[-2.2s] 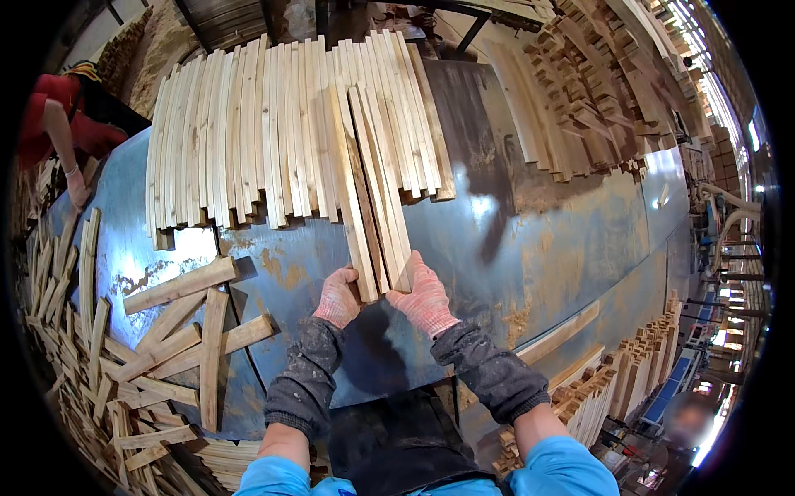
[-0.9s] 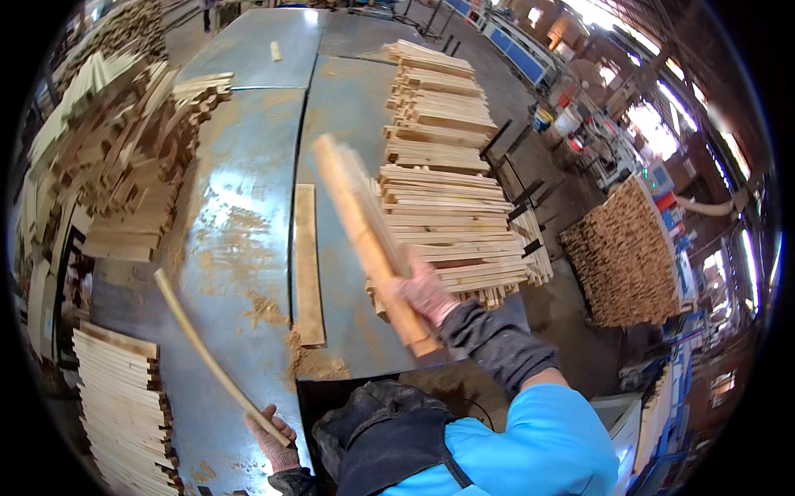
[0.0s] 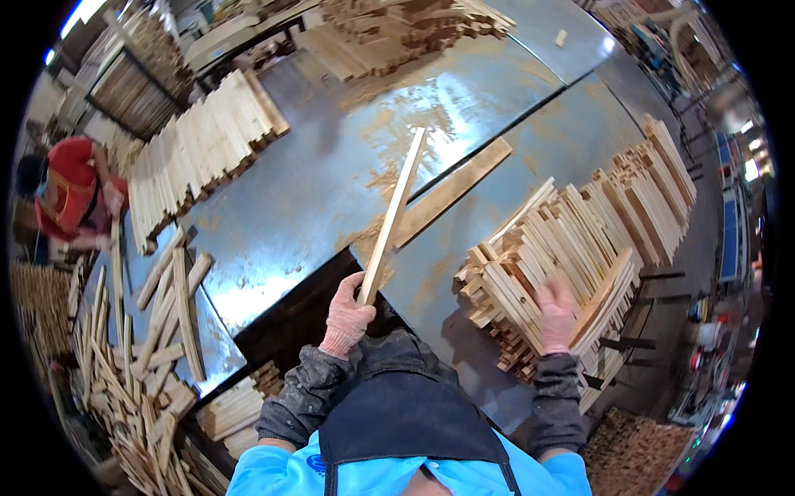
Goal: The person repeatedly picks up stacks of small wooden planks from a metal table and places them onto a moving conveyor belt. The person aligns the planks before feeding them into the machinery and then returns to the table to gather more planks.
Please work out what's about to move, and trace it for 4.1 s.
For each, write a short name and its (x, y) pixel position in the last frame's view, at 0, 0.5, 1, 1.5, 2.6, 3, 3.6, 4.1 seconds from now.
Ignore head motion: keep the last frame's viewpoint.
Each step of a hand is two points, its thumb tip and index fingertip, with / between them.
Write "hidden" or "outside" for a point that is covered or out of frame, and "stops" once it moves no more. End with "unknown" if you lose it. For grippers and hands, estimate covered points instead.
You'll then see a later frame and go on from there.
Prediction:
small bundle of wooden planks: (594, 298) (582, 324) (569, 349) (555, 374) hidden hidden hidden hidden
single long wooden plank: (394, 216) (265, 297) (268, 442) (262, 420) hidden hidden hidden hidden
wide batch of wooden planks: (224, 128) (224, 128) (224, 128) (224, 128) (224, 128) (234, 130) (261, 153) (286, 178)
left hand: (371, 308)/(367, 276) (333, 386)/(322, 364) (276, 431)/(279, 430) (260, 412)/(264, 411) (217, 210)/(202, 216) (216, 204)/(205, 206) (262, 241)/(246, 240) (257, 223)/(237, 226)
right hand: (543, 290)/(549, 276) (294, 347)/(293, 336) (305, 438)/(293, 416) (386, 380)/(396, 362) (294, 120)/(308, 107) (280, 107)/(292, 104) (315, 130)/(330, 124) (333, 153)/(341, 133)

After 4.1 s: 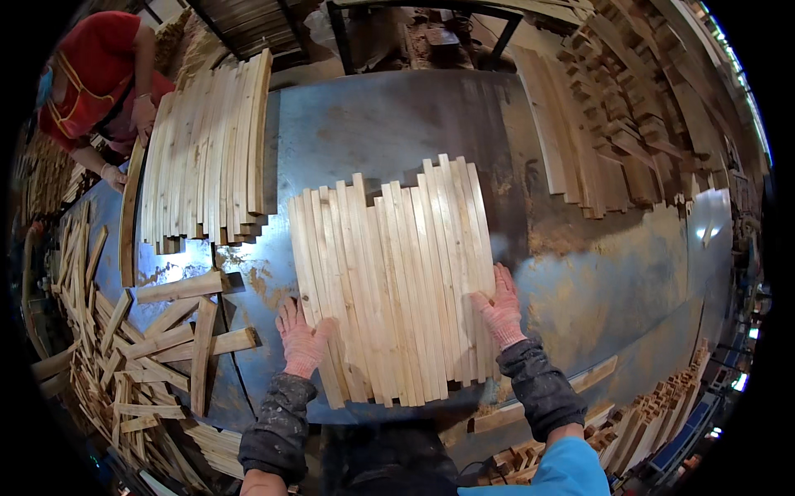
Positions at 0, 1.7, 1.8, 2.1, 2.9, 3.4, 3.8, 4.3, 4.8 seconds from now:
wide batch of wooden planks: (395, 285) outside outside outside outside outside stops
left hand: (329, 322)/(297, 298) outside outside outside outside outside outside outside outside
right hand: (472, 295)/(495, 264) outside outside outside outside outside outside outside outside

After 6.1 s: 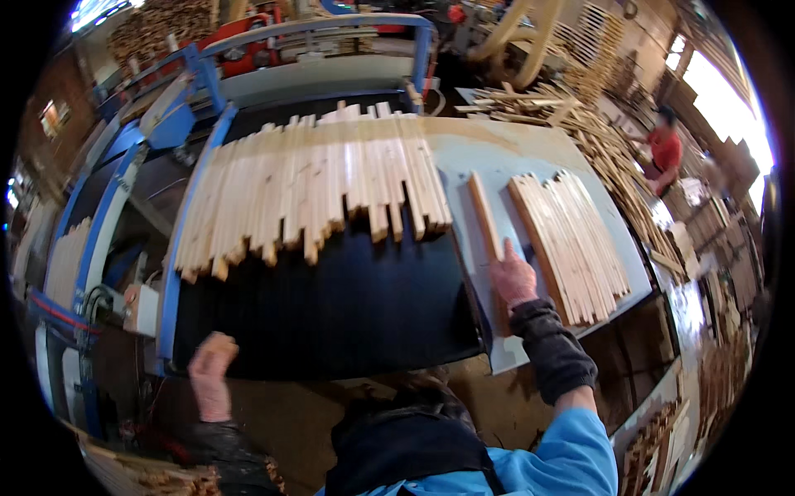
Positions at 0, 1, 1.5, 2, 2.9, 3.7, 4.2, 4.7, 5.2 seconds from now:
single narrow wooden plank: (489, 242) (528, 239) (532, 252) (532, 252) (532, 252) hidden hidden hidden hidden
left hand: (224, 351)/(223, 339) (376, 403)/(384, 394) (346, 446)/(341, 449) (372, 389)/(369, 391) (514, 327)/(505, 300) (411, 448)/(403, 443) outside outside unknown
right hand: (498, 263)/(509, 240) (542, 279)/(550, 255) (518, 302)/(533, 272) (488, 443)/(487, 440) (624, 321)/(630, 311) (462, 396)/(435, 388) outside outside outside/(140, 491)

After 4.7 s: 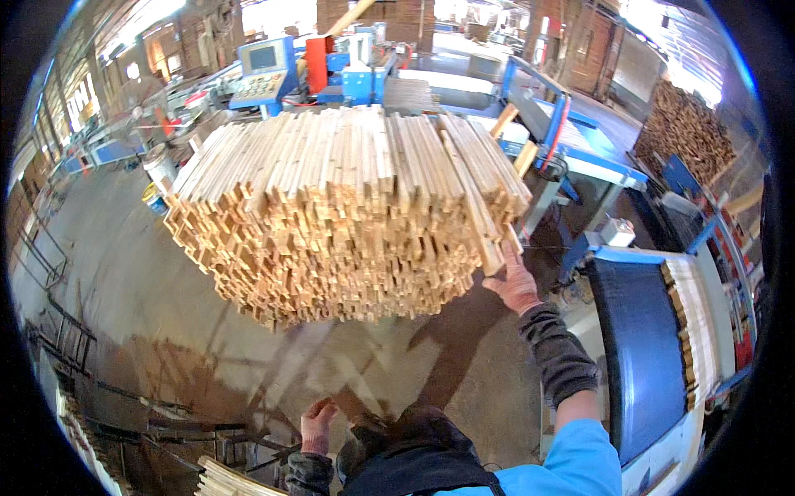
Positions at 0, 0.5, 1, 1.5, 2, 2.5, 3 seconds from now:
broad layer of pale wooden planks: (329, 149) (329, 149) (329, 149) (323, 167) (328, 169) (339, 174) (340, 187)
left hand: (330, 404)/(331, 398) (284, 290)/(276, 280) (267, 208)/(235, 193) (268, 210)/(240, 185) (264, 201)/(247, 185) (273, 188)/(261, 176) (268, 200)/(253, 185)
right hand: (486, 285)/(507, 243) (472, 212)/(488, 183) (413, 212)/(426, 176) (370, 210)/(385, 169) (382, 196)/(398, 161) (399, 146)/(412, 142) (398, 158)/(407, 154)

